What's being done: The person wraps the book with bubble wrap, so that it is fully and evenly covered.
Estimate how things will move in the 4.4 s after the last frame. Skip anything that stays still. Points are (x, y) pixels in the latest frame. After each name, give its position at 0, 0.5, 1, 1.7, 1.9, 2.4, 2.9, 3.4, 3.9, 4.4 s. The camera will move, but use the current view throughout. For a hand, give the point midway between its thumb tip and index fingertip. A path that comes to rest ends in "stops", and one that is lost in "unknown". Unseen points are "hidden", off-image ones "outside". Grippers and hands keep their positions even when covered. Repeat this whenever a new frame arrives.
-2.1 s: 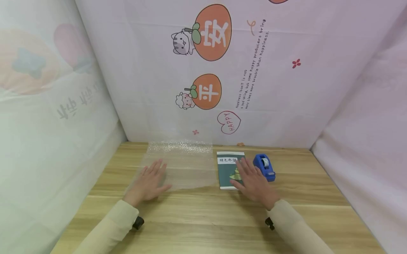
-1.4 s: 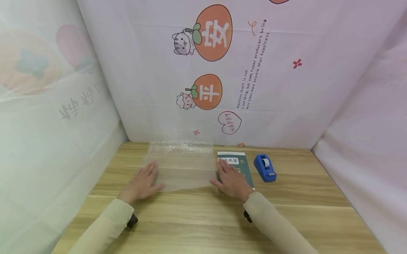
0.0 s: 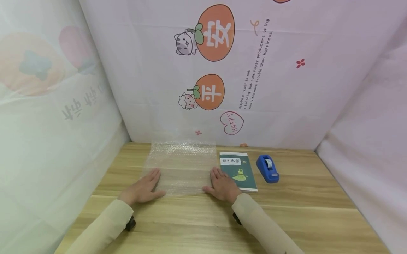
clear bubble wrap sheet: (183, 167) (184, 167) (183, 167) (182, 170) (182, 171) (182, 171) (182, 172) stops

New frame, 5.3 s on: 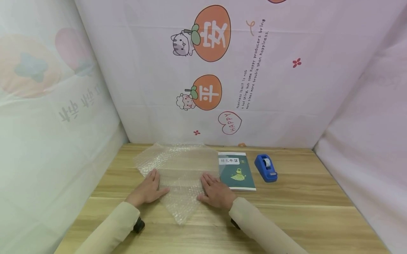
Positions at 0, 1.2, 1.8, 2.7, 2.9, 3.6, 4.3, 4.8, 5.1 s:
left hand: (167, 180) (192, 168) (219, 173) (227, 177) (228, 177) (229, 178) (228, 178) (228, 182) (228, 182)
right hand: (203, 187) (243, 168) (258, 176) (255, 182) (254, 182) (257, 182) stops

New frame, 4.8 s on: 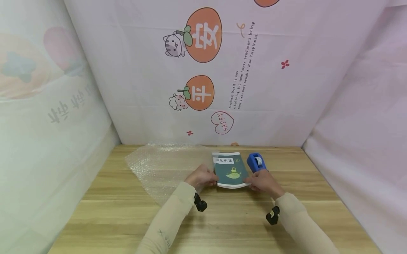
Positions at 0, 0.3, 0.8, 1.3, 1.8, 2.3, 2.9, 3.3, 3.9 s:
teal book: (230, 170) (231, 169) (233, 165) (235, 159) (224, 154) (198, 155) (181, 159) (177, 163) (176, 165)
left hand: (222, 181) (222, 180) (225, 176) (226, 170) (214, 167) (188, 168) (170, 171) (167, 175) (165, 177)
right hand: (252, 184) (250, 181) (252, 178) (253, 174) (242, 169) (216, 169) (198, 172) (195, 175) (192, 178)

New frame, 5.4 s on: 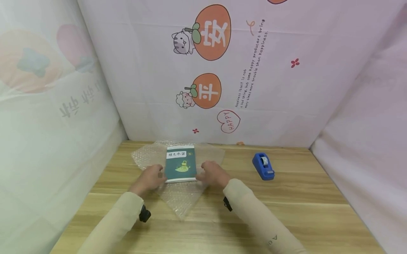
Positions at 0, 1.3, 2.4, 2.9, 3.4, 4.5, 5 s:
clear bubble wrap sheet: (180, 170) (182, 171) (204, 175) (209, 174) stops
teal book: (181, 164) (181, 164) (204, 168) (209, 167) stops
left hand: (168, 173) (173, 184) (194, 188) (200, 187) unknown
right hand: (203, 173) (206, 184) (227, 190) (232, 190) (238, 188) (265, 172) (260, 172)

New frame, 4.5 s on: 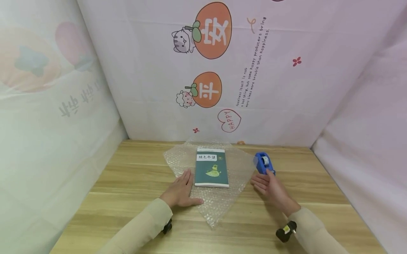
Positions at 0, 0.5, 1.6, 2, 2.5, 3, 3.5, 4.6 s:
right hand: (266, 172) (261, 172) (244, 166) (233, 167) (223, 174) (219, 181) (217, 187) (217, 187)

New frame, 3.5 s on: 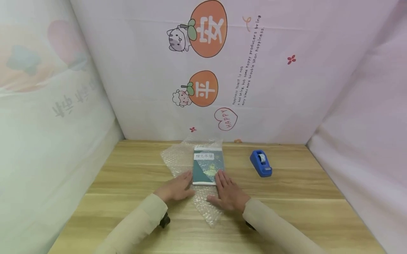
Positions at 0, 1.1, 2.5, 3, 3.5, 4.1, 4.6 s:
left hand: (197, 182) (204, 171) (203, 171) (184, 153) (164, 148) (168, 157) (175, 158)

